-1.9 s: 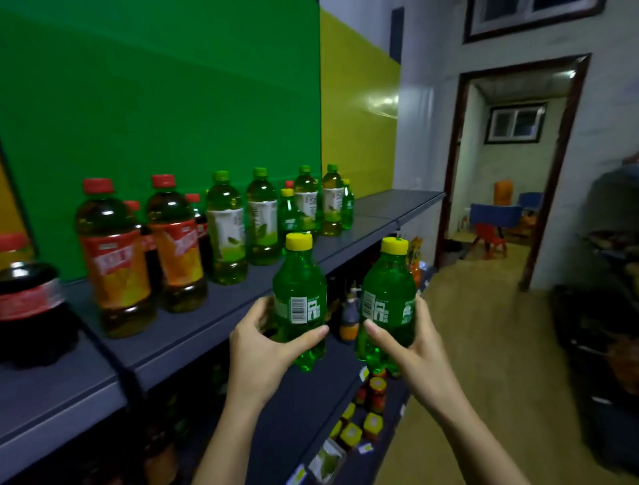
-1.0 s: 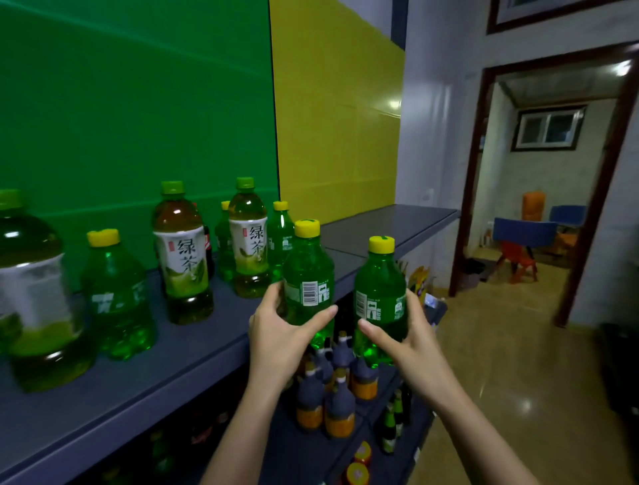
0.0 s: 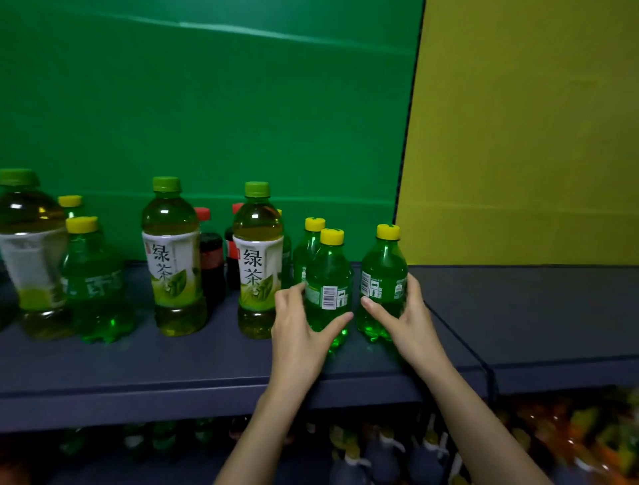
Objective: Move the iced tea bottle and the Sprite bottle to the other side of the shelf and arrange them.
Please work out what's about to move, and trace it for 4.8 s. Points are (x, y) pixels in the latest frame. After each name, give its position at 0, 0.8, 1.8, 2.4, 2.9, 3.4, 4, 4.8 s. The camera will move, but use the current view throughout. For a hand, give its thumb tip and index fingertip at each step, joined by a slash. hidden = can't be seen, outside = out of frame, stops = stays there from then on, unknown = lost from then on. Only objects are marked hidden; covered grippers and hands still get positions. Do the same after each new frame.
green tea bottle with white label: (173, 258) (173, 258) (157, 274) outside hidden hidden hidden outside
green tea bottle with white label: (258, 260) (258, 260) (257, 267) outside outside hidden outside outside
left hand: (351, 315)/(309, 282) (206, 304)/(204, 311) (188, 292)/(161, 276) outside unknown
right hand: (362, 300)/(383, 265) (360, 287)/(363, 274) (219, 295)/(255, 277) outside unknown

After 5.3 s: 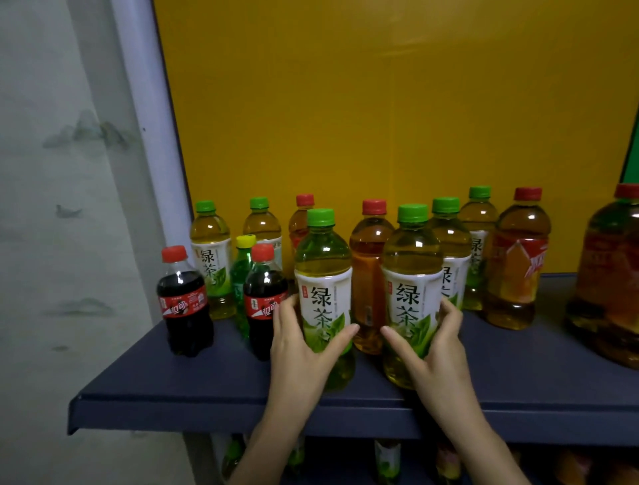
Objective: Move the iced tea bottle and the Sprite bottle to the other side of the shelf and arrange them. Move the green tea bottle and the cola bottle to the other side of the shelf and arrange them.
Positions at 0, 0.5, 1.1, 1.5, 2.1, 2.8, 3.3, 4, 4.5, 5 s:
iced tea bottle with red cap: (302, 228) (302, 228) (302, 228) (302, 228) (302, 233) (306, 211) (301, 117) (558, 151) outside (622, 288)
iced tea bottle with red cap: (371, 275) (371, 275) (371, 275) (371, 275) (365, 269) (361, 206) (397, 100) outside outside outside
left hand: (356, 328)/(313, 292) (351, 315)/(308, 280) (291, 202)/(290, 195) (313, 200)/(282, 189) (312, 232)/(309, 221) (325, 196)/(302, 173) (320, 81)/(293, 54) outside/(576, 30) outside/(615, 189) outside/(595, 208)
right hand: (380, 333)/(425, 291) (382, 319)/(413, 289) (399, 173)/(391, 150) (369, 208)/(362, 208) (380, 246)/(351, 242) (358, 180)/(355, 173) (390, 44)/(401, 36) outside outside outside

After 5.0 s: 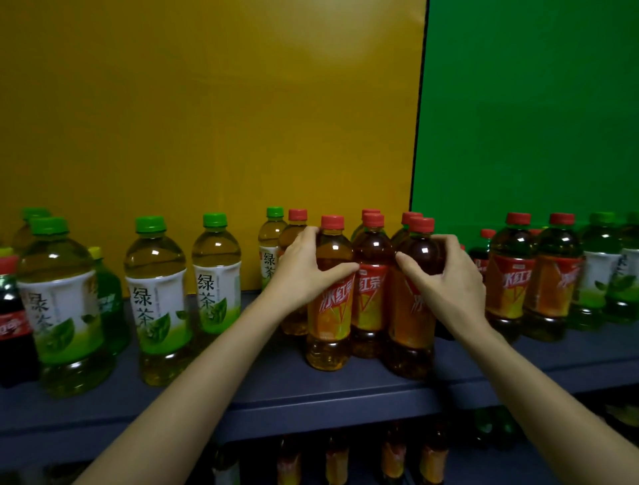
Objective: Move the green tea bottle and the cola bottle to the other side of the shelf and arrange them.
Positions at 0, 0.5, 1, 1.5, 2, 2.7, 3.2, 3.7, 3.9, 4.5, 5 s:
iced tea bottle with red cap: (414, 298) (416, 292) (418, 284) stops
small cola bottle with red label: outside outside outside outside outside outside (50, 389) outside outside outside outside
small cola bottle with red label: (12, 322) (12, 322) (12, 322) (12, 322) outside outside (152, 452) outside outside outside outside
left hand: (360, 262)/(328, 227) (350, 326)/(312, 276) (287, 341)/(284, 326) outside outside outside (13, 483)/(36, 381) outside outside outside outside
right hand: (397, 252)/(424, 238) (394, 336)/(429, 292) (389, 350)/(415, 307) (62, 417)/(65, 400) outside outside outside/(163, 427) outside outside outside outside

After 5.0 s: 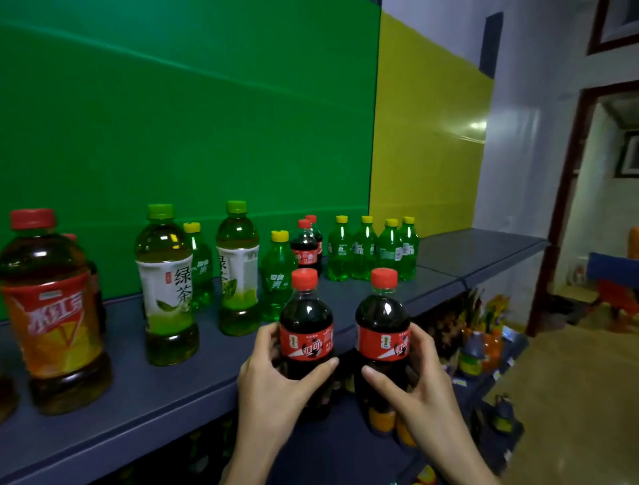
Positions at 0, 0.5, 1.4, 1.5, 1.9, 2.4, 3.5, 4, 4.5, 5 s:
small cola bottle with red label: (306, 335) (326, 278) (287, 268) (286, 267) (290, 268) (290, 268) (290, 268) hidden hidden hidden
small cola bottle with red label: (382, 335) (361, 278) (317, 263) (314, 262) (317, 262) (317, 262) (317, 262) hidden hidden hidden
green tea bottle with white label: (167, 286) (167, 286) (167, 286) (167, 286) (167, 286) (168, 283) (161, 294) outside hidden hidden
green tea bottle with white label: (238, 268) (238, 268) (238, 268) (238, 268) (238, 268) (224, 267) (216, 270) (60, 345) hidden hidden
left hand: (340, 369)/(301, 331) (350, 293)/(322, 271) (301, 281)/(268, 268) (297, 284)/(264, 268) (303, 294)/(300, 291) (197, 309)/(138, 285) (203, 318)/(154, 306) outside unknown
right hand: (364, 376)/(392, 321) (351, 307)/(365, 269) (310, 286)/(314, 252) (309, 287)/(312, 254) (327, 271)/(335, 254) (221, 296)/(243, 248) (199, 306)/(214, 282) (52, 440)/(46, 384) unknown

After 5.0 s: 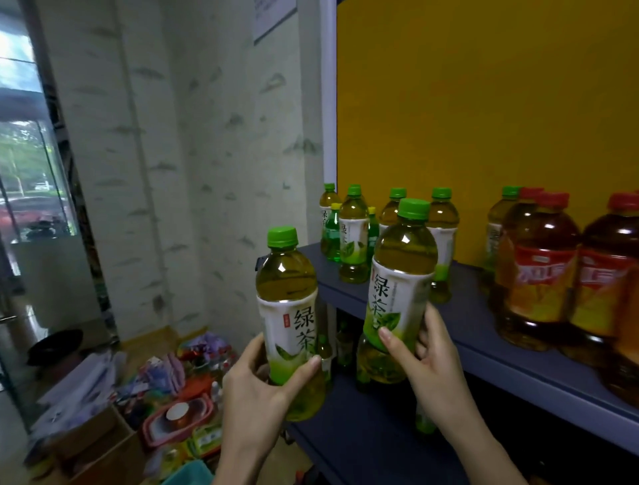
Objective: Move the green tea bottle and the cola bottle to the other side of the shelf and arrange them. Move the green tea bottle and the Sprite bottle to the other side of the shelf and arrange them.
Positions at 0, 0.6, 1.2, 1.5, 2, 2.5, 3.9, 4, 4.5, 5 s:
green tea bottle with white label: (290, 322) (317, 240) (370, 242) (387, 241) stops
green tea bottle with white label: (397, 292) (382, 247) (403, 247) (416, 248) stops
small green Sprite bottle: (333, 232) (333, 232) (333, 232) (333, 232) (333, 232) (333, 232) (323, 231) (322, 231) (289, 218) (344, 274)
small green Sprite bottle: (372, 232) (372, 232) (372, 232) (372, 232) (372, 232) (372, 232) (369, 238) (361, 242) (308, 244) (366, 332)
left hand: (322, 370)/(298, 333) (329, 269)/(323, 250) (367, 264)/(374, 254) (390, 261)/(379, 238) (349, 263)/(358, 258) (326, 246)/(324, 228) (324, 238)/(328, 223) (323, 238)/(328, 223) (285, 230)/(300, 214) (331, 302)/(356, 270)
right hand: (380, 332)/(394, 290) (362, 269)/(383, 242) (380, 264)/(405, 243) (387, 264)/(428, 254) (364, 258)/(359, 255) (318, 246)/(333, 226) (355, 240)/(378, 238) (348, 243)/(370, 240) (296, 249)/(317, 237) (352, 326)/(394, 324)

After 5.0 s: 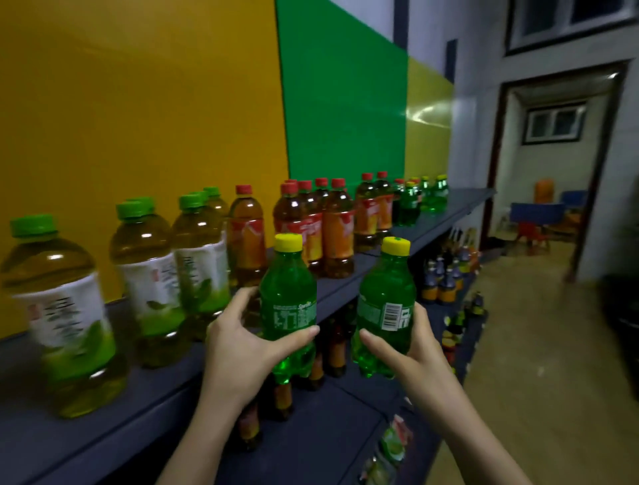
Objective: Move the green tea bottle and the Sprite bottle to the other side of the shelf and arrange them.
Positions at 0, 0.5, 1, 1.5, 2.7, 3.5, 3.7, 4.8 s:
small green Sprite bottle: (289, 308) (481, 269) (489, 237) (476, 206) (428, 196) stops
small green Sprite bottle: (385, 308) (551, 269) (537, 238) (502, 205) (442, 195) (453, 190) stops
small green Sprite bottle: hidden (406, 204) (406, 204) (406, 204) (406, 204) (406, 204) (406, 204) (420, 200)
left hand: (324, 338)/(288, 296) (510, 283)/(470, 262) (506, 248)/(485, 235) (488, 213)/(472, 203) (436, 200)/(420, 195) (423, 211)/(427, 213) (405, 214)/(404, 212) (381, 205)/(366, 199)
right hand: (360, 328)/(382, 287) (539, 284)/(539, 258) (527, 247)/(532, 229) (496, 213)/(500, 200) (441, 202)/(441, 193) (437, 206)/(439, 199) (423, 208)/(416, 194) (421, 208)/(417, 196)

